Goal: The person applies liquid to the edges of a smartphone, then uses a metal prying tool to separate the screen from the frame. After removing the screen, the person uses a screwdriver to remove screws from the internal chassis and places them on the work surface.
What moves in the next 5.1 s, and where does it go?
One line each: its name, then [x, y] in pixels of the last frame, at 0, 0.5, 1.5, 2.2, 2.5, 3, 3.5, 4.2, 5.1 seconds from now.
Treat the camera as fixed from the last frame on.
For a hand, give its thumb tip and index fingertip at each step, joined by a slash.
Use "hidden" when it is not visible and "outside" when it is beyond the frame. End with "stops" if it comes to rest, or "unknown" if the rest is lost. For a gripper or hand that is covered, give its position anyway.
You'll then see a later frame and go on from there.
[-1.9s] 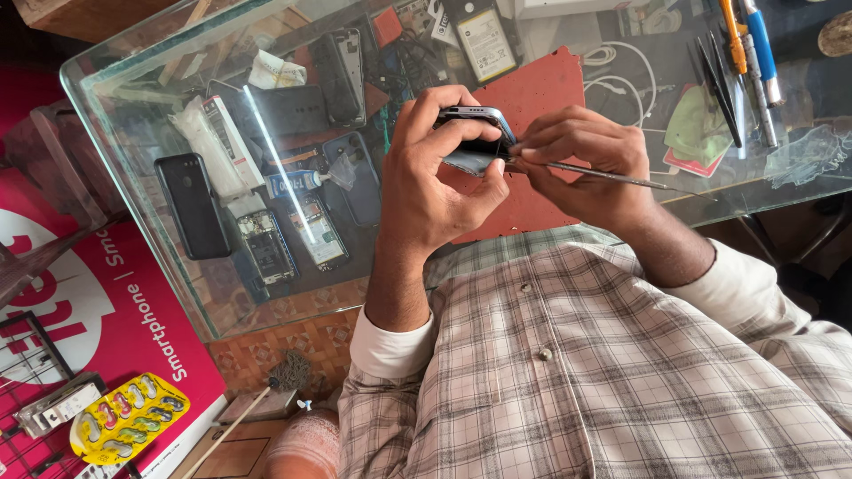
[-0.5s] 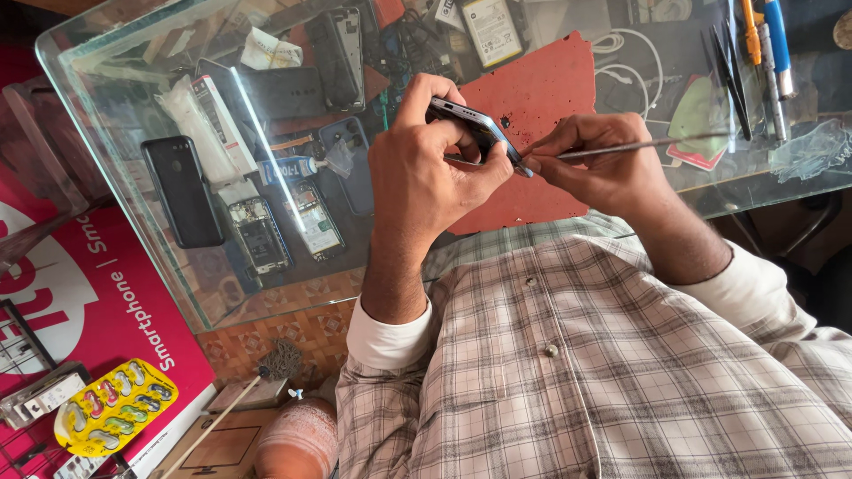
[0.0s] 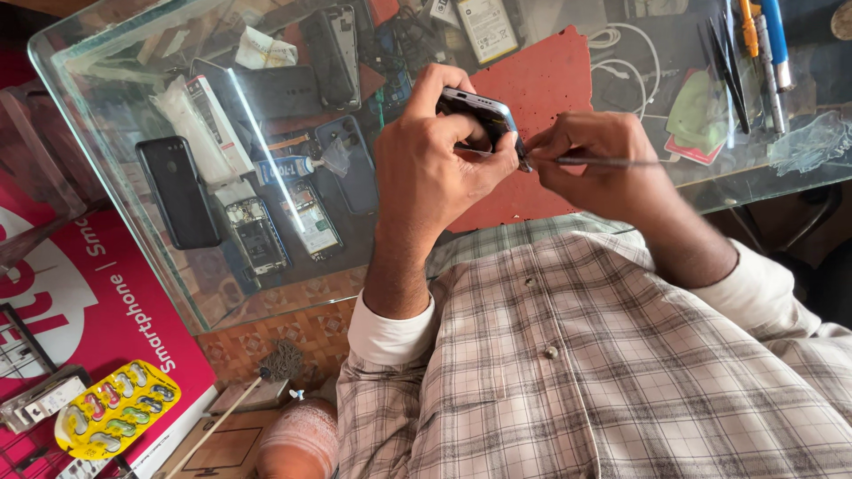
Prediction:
light blue smartphone body: [487, 122] [495, 119] [564, 122] [494, 114] [498, 115] [510, 126] [565, 135] [596, 133] [659, 79]
grey phone back cover: [479, 156] [488, 150] [563, 159] [486, 150] [491, 158] [495, 177] [505, 206] [481, 185] [473, 193]
metal prying tool: [610, 162] [617, 177] [631, 165] [641, 183] [625, 153] [704, 144] [636, 179] [666, 170] [772, 116]
left hand: [510, 134]/[480, 147] [517, 136]/[484, 146] [583, 142]/[546, 146] [511, 147]/[488, 129] [520, 162]/[495, 129] [512, 195]/[506, 141] [526, 231]/[504, 186] [469, 197]/[460, 168] [441, 206]/[440, 174]
right hand: [540, 164]/[546, 158] [543, 176]/[556, 169] [552, 174]/[562, 171] [554, 169]/[564, 165] [550, 161]/[560, 157] [596, 161]/[598, 154] [555, 145]/[566, 123] [593, 129]/[616, 110] [695, 55]/[715, 24]

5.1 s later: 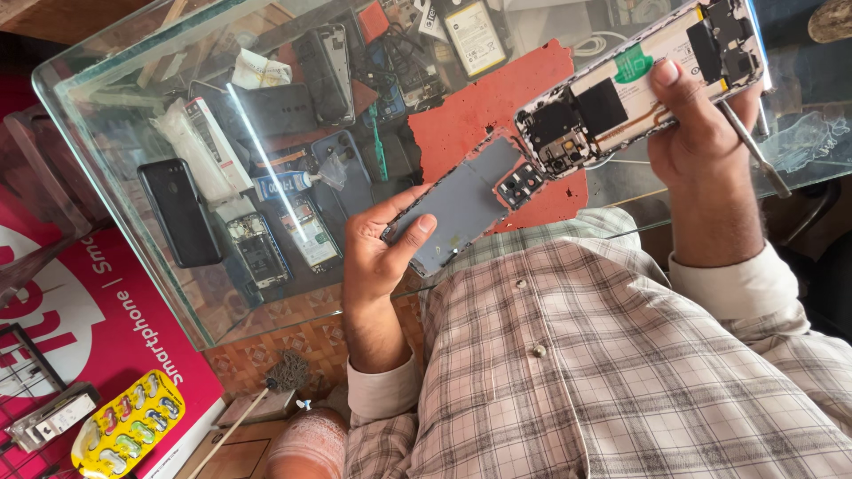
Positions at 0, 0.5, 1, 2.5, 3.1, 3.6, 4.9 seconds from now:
light blue smartphone body: [636, 88] [652, 70] [663, 66] [502, 153] stops
grey phone back cover: [459, 206] [466, 175] [372, 193] [357, 207] [374, 176] [382, 174] [382, 174]
metal prying tool: [739, 126] [701, 145] [748, 134] [693, 120] stops
orange screwdriver: hidden hidden hidden outside [496, 181] [480, 187] [464, 199]
left hand: [429, 219]/[428, 188] [436, 207]/[425, 179] [352, 213]/[340, 197] [470, 203]/[443, 159] [407, 173]/[392, 141] [406, 209]/[400, 192] [466, 209]/[467, 194]
right hand: [668, 65]/[686, 33] [681, 80]/[720, 48] [720, 67]/[700, 54] [752, 25]/[754, 14] [521, 181]/[543, 151] [507, 182]/[522, 167] [502, 197]/[491, 185]

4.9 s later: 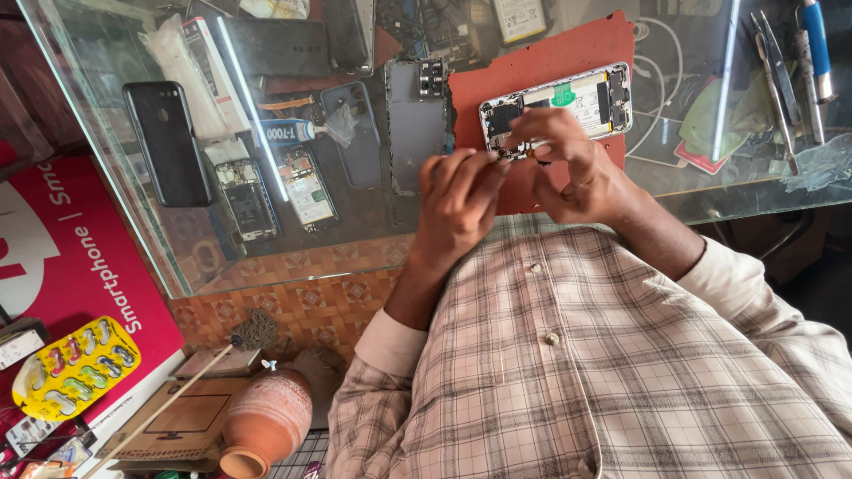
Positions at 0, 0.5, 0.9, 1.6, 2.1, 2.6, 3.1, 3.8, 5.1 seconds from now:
orange screwdriver: [535, 150] [535, 145] [543, 137] [553, 113] [536, 123] [525, 127] [528, 124] [539, 114] [518, 108]
left hand: [496, 178]/[501, 162] [505, 181]/[516, 157] [512, 173]/[514, 154] [439, 161]/[437, 153] [433, 159]/[428, 145] [522, 168]/[504, 136] [520, 168]/[508, 138] [513, 148]/[504, 131] [487, 119]/[482, 105]
right hand: [538, 170]/[542, 150] [530, 152]/[538, 125] [548, 145]/[565, 107] [542, 131]/[581, 100] [519, 133]/[546, 116] [525, 139]/[531, 119] [523, 133]/[533, 106] [542, 124]/[565, 92] [523, 124]/[536, 108]

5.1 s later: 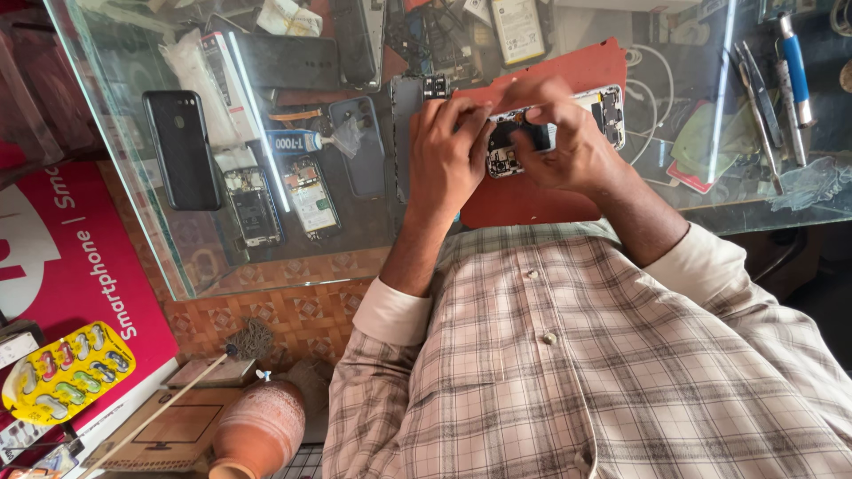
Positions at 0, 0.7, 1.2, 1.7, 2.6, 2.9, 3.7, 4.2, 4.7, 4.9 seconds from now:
orange screwdriver: [522, 114] [521, 109] [520, 107] [568, 79] [625, 69] [632, 67] [635, 74] [627, 75] [601, 83] [592, 86]
left hand: [491, 126]/[487, 111] [494, 114]/[489, 104] [494, 114]/[491, 105] [509, 120]/[505, 116] [511, 104]/[502, 115] [517, 103]/[506, 113] [505, 100]/[502, 98] [501, 103]/[498, 102] [498, 111]/[495, 109] [508, 116]/[506, 109]
right hand: [526, 131]/[539, 113] [523, 123]/[532, 102] [528, 114]/[538, 93] [557, 95]/[595, 61] [600, 86]/[665, 40] [605, 87]/[674, 39] [609, 92]/[677, 45] [605, 93]/[667, 45] [579, 102]/[647, 57] [569, 104]/[630, 64]

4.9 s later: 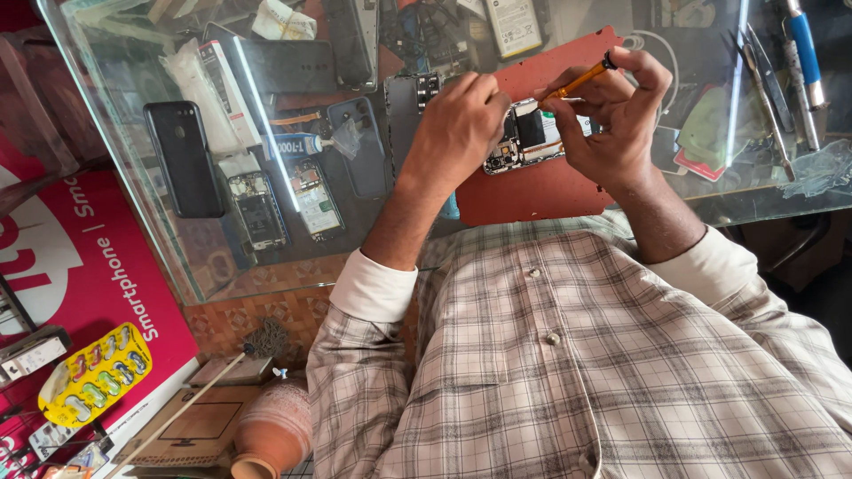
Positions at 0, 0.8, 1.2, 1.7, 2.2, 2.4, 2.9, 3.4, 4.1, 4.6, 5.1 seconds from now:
orange screwdriver: [578, 81] [544, 95] [524, 82] [509, 83] [504, 100] [505, 105] [489, 111] [496, 104] [553, 67] [589, 73] [591, 77]
left hand: [498, 114]/[495, 108] [458, 129]/[462, 95] [515, 171]/[453, 120] [494, 164]/[439, 120] [494, 171]/[440, 125] [496, 171]/[440, 124] [499, 168]/[445, 121] [500, 166]/[449, 120] [486, 113]/[480, 108] [485, 104]/[483, 100] [482, 94]/[477, 97]
right hand: [557, 100]/[613, 57] [530, 115]/[573, 77] [513, 102]/[540, 60] [499, 101]/[526, 63] [496, 112]/[518, 78] [498, 114]/[512, 79] [486, 123]/[492, 105] [494, 111]/[505, 80] [535, 89]/[585, 40] [569, 94]/[628, 37] [570, 94]/[633, 40]

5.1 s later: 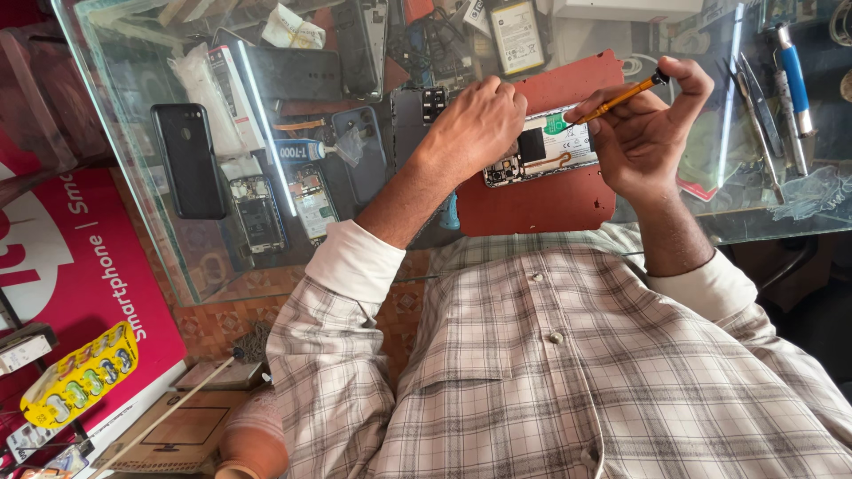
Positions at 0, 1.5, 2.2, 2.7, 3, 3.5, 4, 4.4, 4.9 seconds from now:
orange screwdriver: [616, 100] [493, 137] [500, 114] [508, 111] [521, 118] [513, 126] [510, 128] [498, 140] [498, 147]
left hand: [504, 110]/[498, 113] [428, 169]/[419, 157] [508, 190]/[478, 133] [509, 187]/[478, 131] [511, 187]/[468, 121] [509, 185]/[461, 121] stops
right hand: [594, 115]/[661, 68] [495, 148]/[504, 143] [492, 129]/[502, 102] [509, 117]/[525, 89] [512, 139]/[537, 99] [509, 141]/[528, 110] [506, 142]/[524, 113] [489, 147]/[494, 130] [497, 153]/[503, 140]

